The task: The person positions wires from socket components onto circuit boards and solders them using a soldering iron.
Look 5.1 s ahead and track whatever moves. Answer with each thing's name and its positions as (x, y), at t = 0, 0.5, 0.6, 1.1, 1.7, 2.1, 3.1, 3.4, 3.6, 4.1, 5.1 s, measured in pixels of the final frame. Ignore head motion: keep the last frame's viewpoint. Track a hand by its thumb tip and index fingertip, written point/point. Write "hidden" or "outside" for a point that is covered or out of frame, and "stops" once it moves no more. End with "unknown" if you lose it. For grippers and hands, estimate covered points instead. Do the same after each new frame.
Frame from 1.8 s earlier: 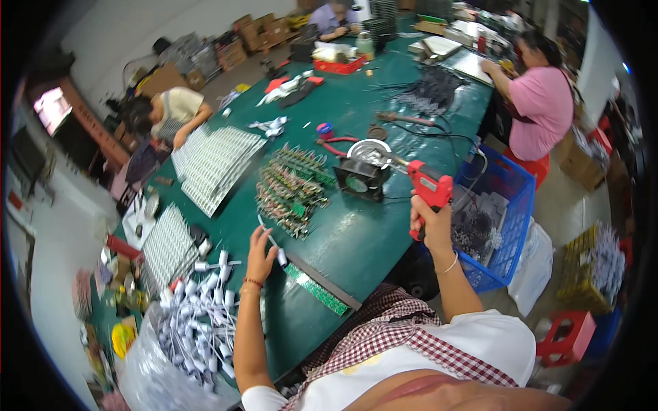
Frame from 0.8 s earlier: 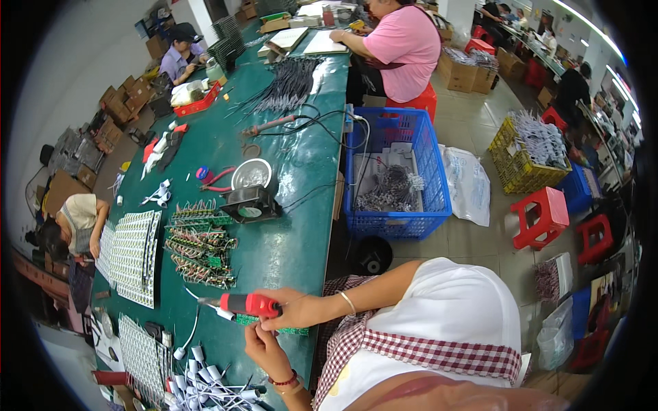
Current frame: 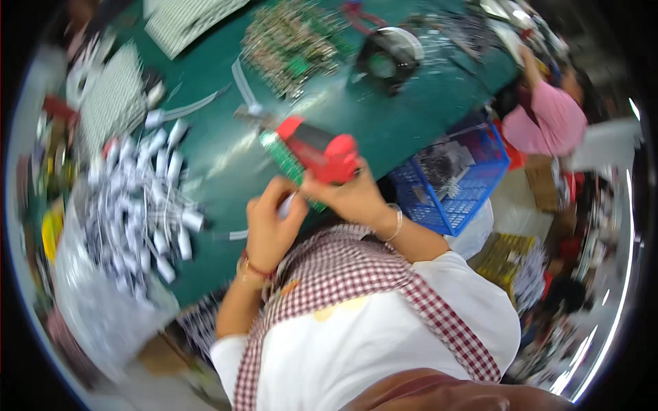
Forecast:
red soldering gun: (317, 150) (378, 141) (377, 143) (359, 152) (356, 155) (355, 157) (356, 159) (365, 150) (370, 146) (358, 150) (387, 131)
white socket with wire: (286, 206) (258, 156) (257, 155) (254, 157) (254, 156) (254, 156) (254, 155) (254, 155) (254, 150) (249, 158) (252, 163)
left hand: (297, 195)/(294, 194) (263, 149)/(261, 149) (262, 147)/(259, 147) (260, 150)/(258, 152) (261, 153)/(256, 159) (260, 154)/(256, 161) (261, 153)/(258, 160) (261, 153)/(257, 160) (262, 151)/(258, 160) (259, 156)/(257, 163) (250, 171)/(240, 167)
right hand: (306, 188)/(308, 171) (358, 168)/(358, 150) (359, 170)/(358, 153) (344, 178)/(349, 169) (342, 181)/(345, 169) (341, 184)/(345, 175) (342, 185)/(346, 176) (346, 177)/(353, 173) (350, 173)/(356, 171) (345, 171)/(352, 169) (369, 150)/(369, 141)

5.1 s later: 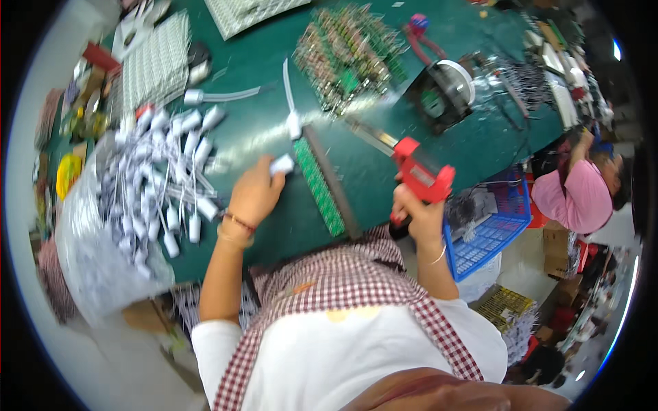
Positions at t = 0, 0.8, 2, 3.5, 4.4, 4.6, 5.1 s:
red soldering gun: (422, 173) (449, 173) (413, 184) (388, 197) (394, 196) (396, 196) (404, 195)
white socket with wire: (282, 165) (305, 133) stops
white socket with wire: (203, 150) (203, 150) (286, 165) stops
left hand: (278, 174)/(269, 166) (286, 99)/(295, 76) (298, 166)/(295, 167) stops
right hand: (398, 187)/(401, 177) (421, 185)/(423, 172) (390, 204)/(390, 191) (369, 217)/(374, 210) (373, 217)/(378, 209) (373, 217)/(379, 209) (381, 214)/(383, 202)

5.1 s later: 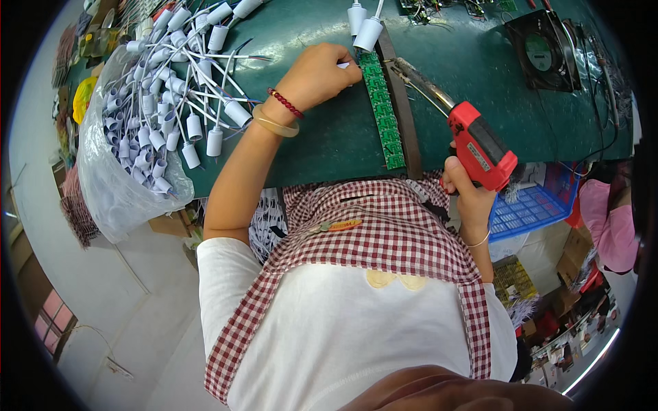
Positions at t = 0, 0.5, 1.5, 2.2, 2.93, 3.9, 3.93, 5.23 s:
red soldering gun: (480, 147) (498, 139) (504, 144) (514, 139) (522, 148) (482, 153) (483, 153) (467, 160)
white socket with wire: (343, 65) (348, 76) (339, 51) stops
white socket with wire: (236, 113) (236, 113) (236, 113) (236, 113) (377, 93) (346, 88) stops
white socket with wire: (214, 142) (214, 142) hidden (326, 189) (352, 163) stops
left hand: (355, 70)/(347, 73) (334, 71)/(338, 58) (275, 66)/(270, 57) (316, 174)/(324, 160) (383, 102)/(382, 83) (360, 85)/(354, 84) (361, 86)/(355, 83) (353, 82)/(347, 86)
right hand: (449, 160)/(454, 144) (464, 149)/(469, 135) (468, 153)/(473, 136) (477, 149)/(482, 132) (484, 155)/(489, 137) (450, 167)/(455, 150) (451, 167)/(455, 150) (433, 176)/(438, 163)

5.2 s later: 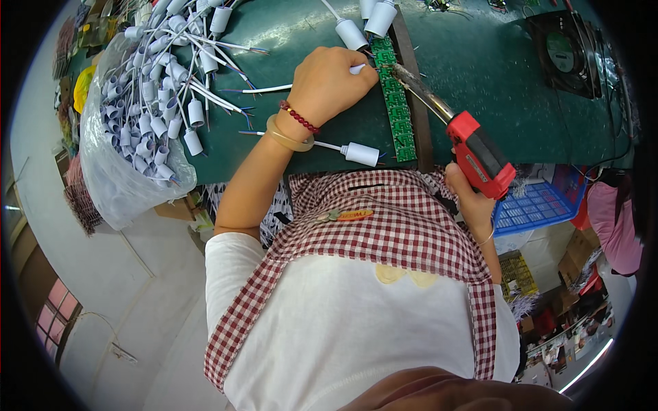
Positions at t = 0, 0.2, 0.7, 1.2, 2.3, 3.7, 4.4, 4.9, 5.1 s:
red soldering gun: (480, 156) (475, 155) (486, 156) (488, 155) (516, 164) (500, 163) (486, 165) (481, 166) (477, 167)
white socket with wire: (356, 70) (357, 70) (358, 70) (358, 70) (379, 52) (347, 56) stops
white socket with wire: (362, 154) (362, 154) (362, 154) (362, 154) (362, 154) (346, 87) (358, 86) (360, 83) (361, 82)
left hand: (365, 68)/(357, 71) (366, 69)/(358, 71) (367, 71)/(359, 71) (367, 71)/(359, 71) (362, 60)/(385, 46) (367, 83)/(365, 79) (371, 80)/(364, 78) unknown
right hand: (444, 169)/(450, 157) (444, 169)/(451, 154) (454, 167)/(461, 148) (456, 164)/(462, 147) (480, 164)/(486, 146) (468, 169)/(474, 151) (455, 173)/(463, 155) (445, 181)/(452, 165) (444, 179)/(451, 163)

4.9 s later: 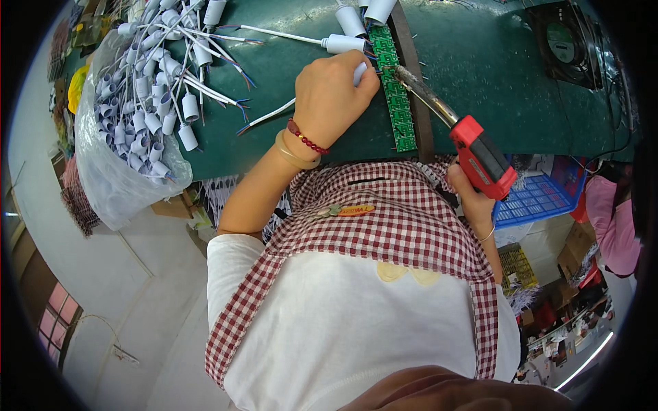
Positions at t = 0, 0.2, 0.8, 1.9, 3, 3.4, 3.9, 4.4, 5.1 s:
red soldering gun: (482, 157) (478, 158) hidden (489, 159) (523, 155) (528, 163) (532, 156) (527, 158) (498, 143)
white socket with wire: (359, 73) (360, 72) (363, 68) (366, 65) (365, 70) (382, 46) stops
white socket with wire: (214, 11) (214, 11) (214, 11) (214, 11) (214, 11) (214, 11) (282, 47) (362, 105) (358, 95)

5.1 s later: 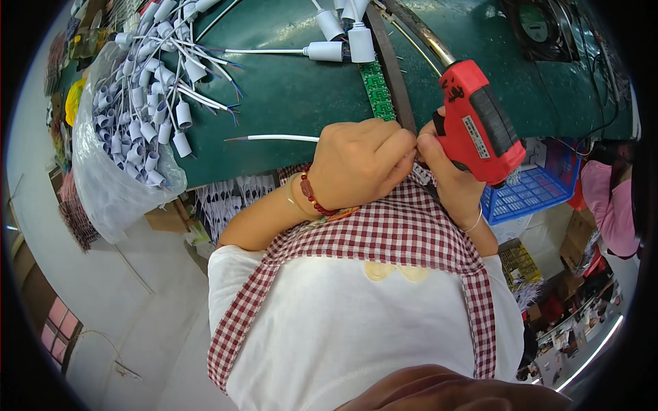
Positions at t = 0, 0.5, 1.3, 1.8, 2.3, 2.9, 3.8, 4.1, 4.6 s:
red soldering gun: (480, 123) (495, 139) (467, 156) (468, 161) (465, 161) (471, 161) (480, 159) stops
left hand: (407, 145)/(404, 141) (351, 83)/(345, 88) (354, 80)/(347, 81) stops
right hand: (417, 143)/(433, 109) (439, 148)/(456, 118) (435, 172)/(440, 160) (436, 174)/(441, 160) (433, 176)/(438, 164) (438, 174)/(442, 163) (449, 169)/(453, 149) stops

